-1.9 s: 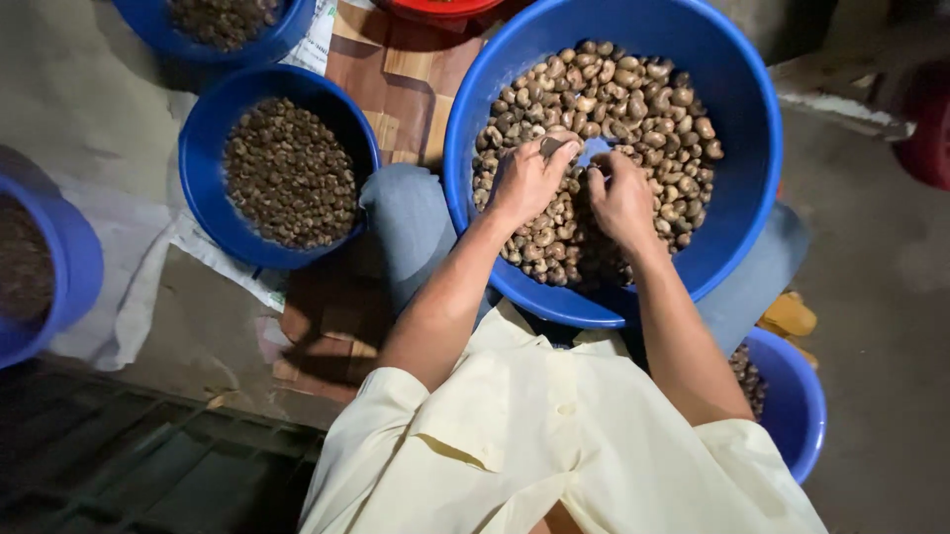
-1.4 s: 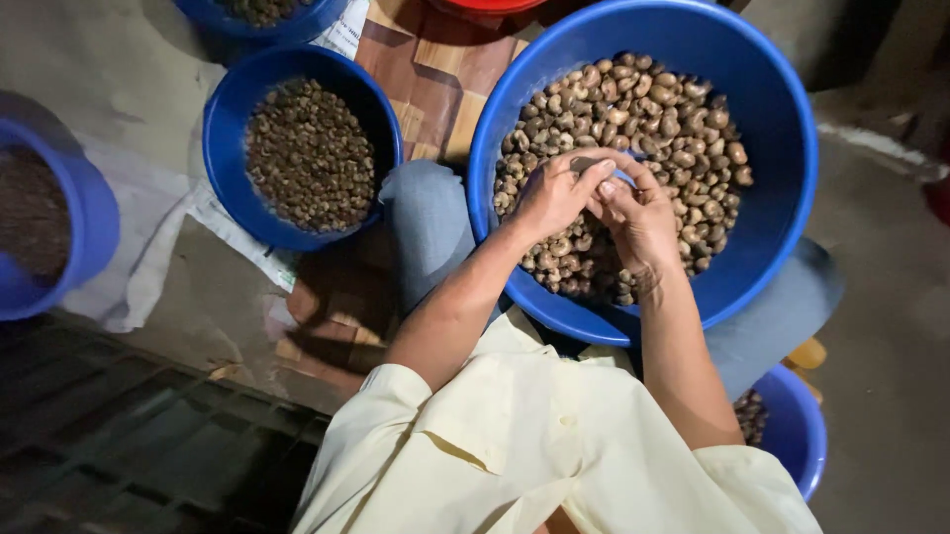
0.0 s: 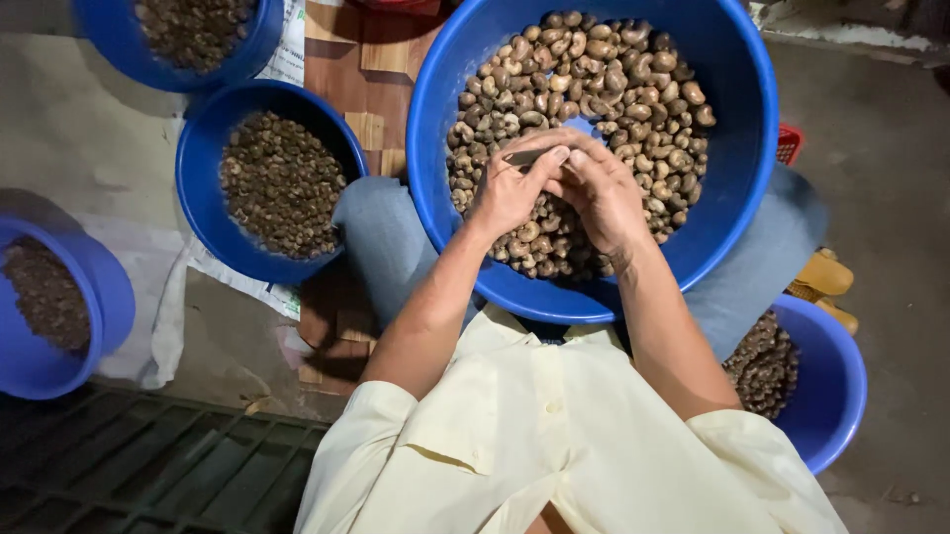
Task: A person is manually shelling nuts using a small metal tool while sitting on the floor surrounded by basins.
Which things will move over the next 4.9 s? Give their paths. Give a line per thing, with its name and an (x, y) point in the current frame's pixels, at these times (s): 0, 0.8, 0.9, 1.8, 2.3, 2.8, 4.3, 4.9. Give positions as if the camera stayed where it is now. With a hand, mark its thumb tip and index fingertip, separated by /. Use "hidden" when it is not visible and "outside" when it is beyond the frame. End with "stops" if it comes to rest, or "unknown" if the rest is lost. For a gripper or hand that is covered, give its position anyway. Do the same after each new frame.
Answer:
small metal knife: (528, 156) (517, 149) (519, 155) (523, 158) (521, 159) (517, 162) (501, 146) (509, 150)
left hand: (563, 149)/(573, 138) (555, 139)/(566, 131) (565, 149)/(574, 140) (561, 155)/(570, 150) (557, 150)/(569, 144) (556, 154)/(568, 144) (531, 138)/(544, 130) (542, 137)/(551, 134)
right hand: (574, 155)/(561, 137) (580, 157)/(576, 129) (580, 157)/(578, 124) (579, 162)/(566, 141) (571, 158)/(561, 138) (578, 155)/(561, 144) (818, 220)/(836, 194) (563, 150)/(565, 136)

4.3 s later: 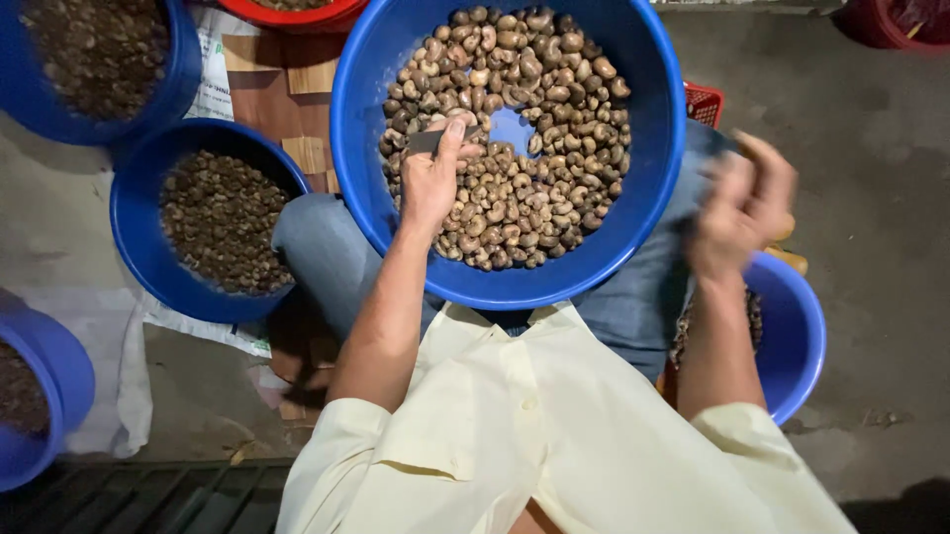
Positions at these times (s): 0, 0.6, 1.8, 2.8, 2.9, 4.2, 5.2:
left hand: (457, 128)/(471, 119) (467, 126)/(478, 122) (475, 133)/(483, 122) (478, 133)/(494, 123) (472, 130)/(486, 119) (463, 129)/(473, 119) (442, 117)/(455, 110)
right hand: (735, 162)/(744, 135) (495, 136)/(495, 122) (490, 138)/(484, 136) (496, 136)/(488, 137) (492, 137)/(486, 139) (738, 266)/(736, 268) (483, 164)/(472, 144)

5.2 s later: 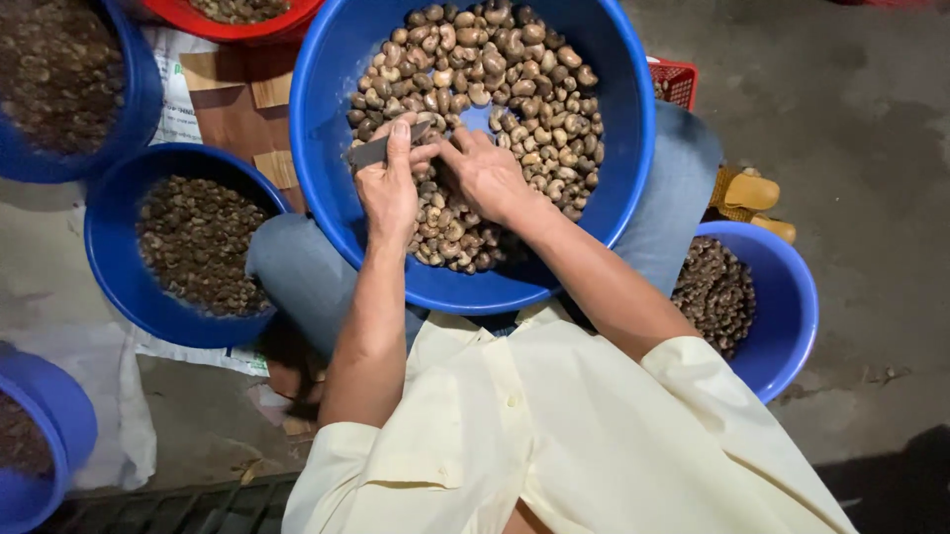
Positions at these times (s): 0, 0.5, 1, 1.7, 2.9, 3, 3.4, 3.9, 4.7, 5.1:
small metal knife: (374, 151) (379, 151) (395, 151) (393, 153) (391, 146) (391, 146) (391, 150) (388, 146) (401, 145) (421, 155)
brown cashew nut: hidden hidden (440, 125) (438, 136) (753, 168) (738, 214) hidden hidden hidden hidden
left hand: (398, 124)/(414, 115) (403, 127)/(418, 117) (425, 132)/(436, 121) (420, 130)/(432, 116) (419, 133)/(427, 119) (419, 133)/(428, 119) (415, 137)/(425, 126) (415, 130)/(423, 121) (428, 128)/(438, 121) (454, 139)/(463, 129)
right hand: (453, 166)/(439, 146) (452, 179)/(449, 157) (450, 123)/(446, 107) (447, 145)/(446, 125) (755, 180)/(754, 172) (741, 214)/(742, 203) (731, 264)/(744, 256) (501, 167)/(493, 137) (472, 188)/(474, 171) (476, 137)/(468, 126)

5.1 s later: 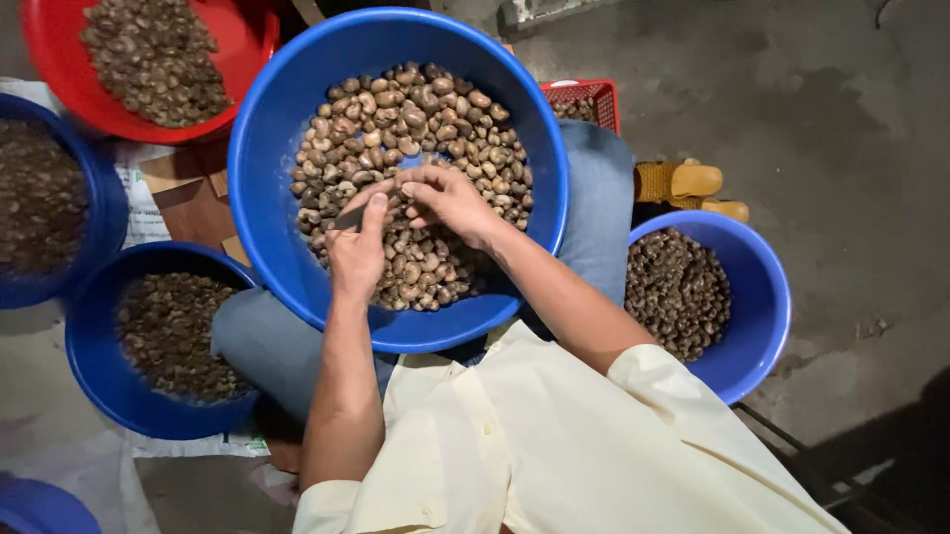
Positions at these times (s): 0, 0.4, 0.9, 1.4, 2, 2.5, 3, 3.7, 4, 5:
small metal knife: (353, 218) (352, 219) (342, 219) (337, 221) (346, 220) (354, 222) (330, 218) (331, 216) (319, 217) (333, 219)
brown cashew nut: (399, 187) (397, 189) (395, 192) (395, 187) (392, 190) (399, 201) (618, 166) hidden hidden hidden
left hand: (380, 198)/(389, 187) (378, 200)/(387, 187) (374, 198)/(382, 183) (361, 197)/(373, 181) (373, 200)/(383, 188) (384, 200)/(394, 189) (353, 202)/(365, 189) (351, 198)/(366, 185) (337, 198)/(355, 182) (358, 200)/(374, 186)
right hand: (407, 189)/(400, 181) (403, 192)/(394, 179) (405, 194)/(391, 184) (405, 187)/(392, 187) (394, 200)/(396, 178) (399, 204)/(396, 178) (609, 179)/(623, 159) (648, 190)/(659, 171) (447, 186)/(433, 166) (387, 201)/(381, 177)

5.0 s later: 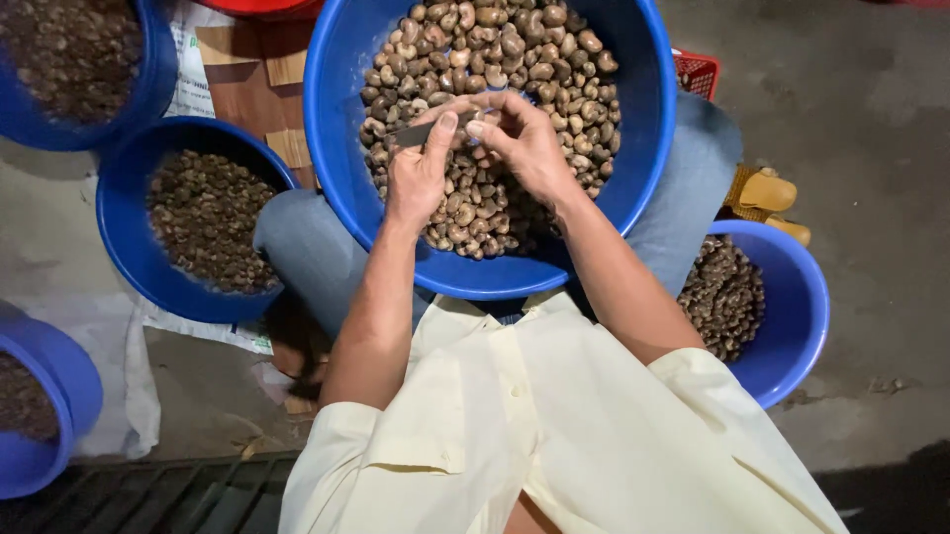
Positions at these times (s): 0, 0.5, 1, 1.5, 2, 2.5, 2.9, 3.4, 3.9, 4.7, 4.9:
brown cashew nut: (469, 123) (472, 122) (477, 121) (485, 112) (490, 108) (479, 114) (487, 120) hidden hidden hidden hidden
right hand: (473, 131)/(472, 103) (463, 139)/(471, 96) (475, 134)/(483, 106) (482, 127)/(493, 96) (493, 121)/(497, 92) (486, 126)/(485, 104) (493, 120)/(483, 120) (721, 142)/(713, 117) (745, 255)/(756, 249) (523, 121)/(515, 102) (518, 122)/(512, 112)

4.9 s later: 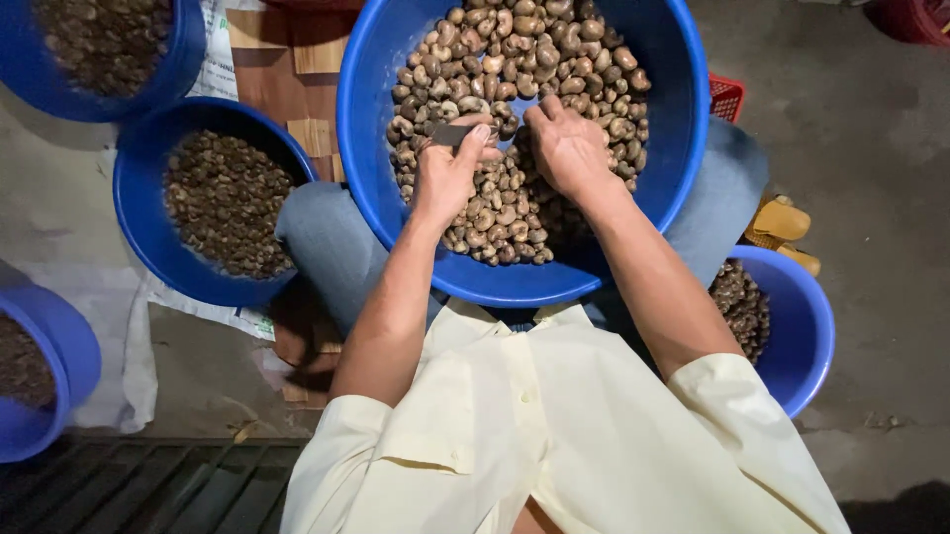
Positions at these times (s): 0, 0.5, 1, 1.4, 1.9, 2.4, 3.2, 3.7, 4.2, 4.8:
brown cashew nut: hidden hidden (508, 121) (510, 125) (512, 120) (512, 120) (516, 117) (563, 97) hidden hidden
left hand: (480, 136)/(488, 118) (480, 131)/(487, 118) (489, 129)/(499, 116) (488, 129)/(494, 111) (488, 134)/(499, 113) (494, 130)/(502, 113) (493, 132)/(503, 115) (478, 129)/(485, 108) (501, 157)/(509, 162) (484, 137)/(492, 117)
right hand: (544, 132)/(540, 122) (520, 149)/(529, 131) (513, 138)/(508, 101) (519, 141)/(507, 109) (516, 127)/(503, 102) (523, 122)/(510, 107) (525, 117)/(510, 108) (573, 112)/(573, 98) (778, 266)/(775, 267) (643, 165)/(651, 134)

